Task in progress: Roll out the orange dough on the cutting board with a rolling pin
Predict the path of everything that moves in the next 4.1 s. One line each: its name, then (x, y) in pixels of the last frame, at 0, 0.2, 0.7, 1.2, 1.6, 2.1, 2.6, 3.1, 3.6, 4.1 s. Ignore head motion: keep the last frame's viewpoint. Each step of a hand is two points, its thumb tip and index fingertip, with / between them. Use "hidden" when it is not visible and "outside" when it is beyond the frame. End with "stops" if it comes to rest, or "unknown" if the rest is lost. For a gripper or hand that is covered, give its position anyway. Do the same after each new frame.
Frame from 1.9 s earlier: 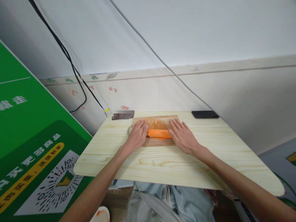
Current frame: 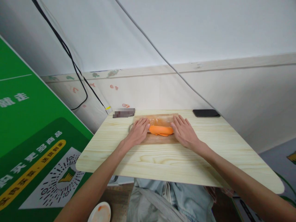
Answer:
wooden rolling pin: (161, 129) (161, 129) (161, 120) (162, 129) (162, 119) (162, 127) (162, 119) (161, 117) (162, 120) (161, 116)
orange dough: (161, 130) (161, 129) (161, 120) (161, 130) (162, 119) (162, 128) (162, 119) (161, 117) (162, 120) (161, 116)
left hand: (148, 124)/(150, 121) (148, 123)/(150, 120) (149, 109)/(147, 114) (149, 127)/(150, 119) (151, 109)/(149, 110) (150, 123)/(150, 118) (150, 108)/(148, 113) (150, 109)/(149, 108) (150, 116)/(149, 117) (148, 111)/(149, 112)
right hand: (172, 124)/(172, 116) (172, 122)/(172, 115) (169, 110)/(168, 109) (173, 125)/(173, 118) (170, 109)/(169, 108) (171, 122)/(170, 115) (168, 105)/(168, 112) (167, 103)/(171, 107) (170, 112)/(169, 111) (168, 102)/(172, 109)

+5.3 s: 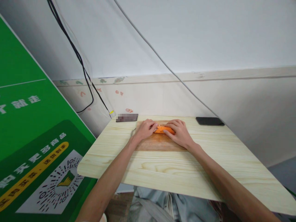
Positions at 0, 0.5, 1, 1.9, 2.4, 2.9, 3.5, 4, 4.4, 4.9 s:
left hand: (156, 124)/(155, 129) (156, 124)/(155, 130) (157, 124)/(155, 130) (156, 125)/(155, 130) (157, 125)/(155, 130) (157, 124)/(156, 129) (157, 124)/(156, 130) (156, 124)/(155, 130) (156, 124)/(155, 130) (153, 121)/(153, 123)
right hand: (164, 129)/(163, 127) (163, 131)/(161, 128) (164, 131)/(161, 129) (163, 132)/(158, 129) (163, 132)/(160, 129) (163, 132)/(161, 135) (168, 131)/(165, 134) (168, 134)/(165, 138) (168, 132)/(163, 131) (174, 122)/(172, 117)

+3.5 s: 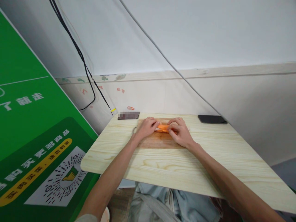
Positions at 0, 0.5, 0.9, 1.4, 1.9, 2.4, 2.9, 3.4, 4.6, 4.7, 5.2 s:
wooden rolling pin: (166, 128) (167, 128) (167, 129) (167, 127) (166, 123) (165, 121) (167, 129) (167, 136) (166, 125) (166, 124) (165, 121)
orange dough: (163, 128) (164, 130) (165, 132) (167, 129) (166, 122) (166, 119) (167, 130) (166, 130) (166, 124) (166, 123) (165, 119)
left hand: (159, 122)/(158, 128) (159, 122)/(157, 128) (159, 122)/(157, 128) (155, 120)/(155, 121) (153, 118)/(152, 118) (152, 114)/(151, 115) (155, 121)/(153, 117) (154, 134)/(152, 125) (155, 115)/(153, 120) (155, 114)/(152, 118) (153, 114)/(153, 115)
right hand: (170, 129)/(168, 133) (170, 132)/(167, 136) (170, 131)/(165, 130) (176, 121)/(175, 116) (174, 117)/(173, 118) (173, 115)/(173, 116) unknown

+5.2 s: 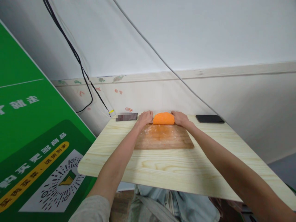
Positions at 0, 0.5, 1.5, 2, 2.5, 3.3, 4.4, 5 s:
wooden rolling pin: (163, 121) (165, 131) (163, 125) (163, 124) (164, 129) (165, 121) (162, 134) (162, 137)
orange dough: (163, 119) (165, 133) (163, 126) (164, 125) (164, 130) stops
left hand: (151, 115)/(151, 116) (154, 128)/(153, 123) (155, 118)/(153, 113) (154, 116)/(152, 115) (162, 135)/(156, 118) (163, 135)/(154, 115) (154, 134)/(155, 133) (151, 134)/(152, 138)
right hand: (171, 116)/(171, 116) (176, 129)/(176, 123) (168, 122)/(171, 113) (167, 118)/(171, 113) (166, 133)/(170, 119) (167, 115)/(170, 118) (172, 143)/(167, 134) (178, 143)/(168, 139)

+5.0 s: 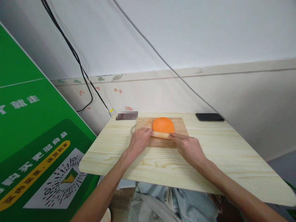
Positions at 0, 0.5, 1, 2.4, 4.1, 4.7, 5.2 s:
wooden rolling pin: (161, 135) (162, 132) (167, 115) (182, 112) (182, 113) (182, 113) (172, 116)
orange dough: (163, 127) (163, 127) (163, 127) (163, 120) (166, 123) (164, 127) (162, 130)
left hand: (151, 133)/(152, 136) (153, 126)/(153, 129) (151, 118)/(151, 115) (166, 125)/(161, 119) (167, 129)/(162, 119) (160, 122)/(157, 117) (159, 119)/(159, 115)
right hand: (178, 141)/(167, 137) (172, 134)/(167, 130) (174, 122)/(172, 116) (170, 124)/(176, 122) (171, 122)/(178, 122) (175, 121)/(180, 124) (177, 120)/(174, 124)

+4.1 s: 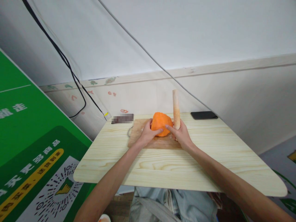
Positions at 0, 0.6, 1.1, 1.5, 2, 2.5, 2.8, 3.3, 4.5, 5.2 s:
wooden rolling pin: (177, 113) (177, 113) (167, 116) (159, 129) (158, 129) (158, 132) (157, 135) (158, 128) (158, 127) (158, 122)
orange dough: (161, 124) (160, 128) (158, 131) (158, 131) (158, 130) (158, 130) (156, 130) (158, 128) (158, 128) (157, 126)
left hand: (163, 129)/(158, 120) (156, 123)/(152, 118) (155, 120)/(155, 115) (144, 117)/(144, 119) (144, 123)/(145, 119) (147, 126)/(143, 125) (146, 131)/(142, 126) (147, 119)/(141, 113) (148, 120)/(144, 116) (147, 112)/(146, 114)
right hand: (166, 123)/(173, 122) (171, 121)/(176, 124) (173, 120)/(170, 124) (167, 121)/(172, 129) (168, 122)/(164, 114) (167, 127)/(167, 117) (167, 132)/(168, 119) (163, 120)/(167, 111) (163, 119)/(164, 118) (163, 107)/(167, 114)

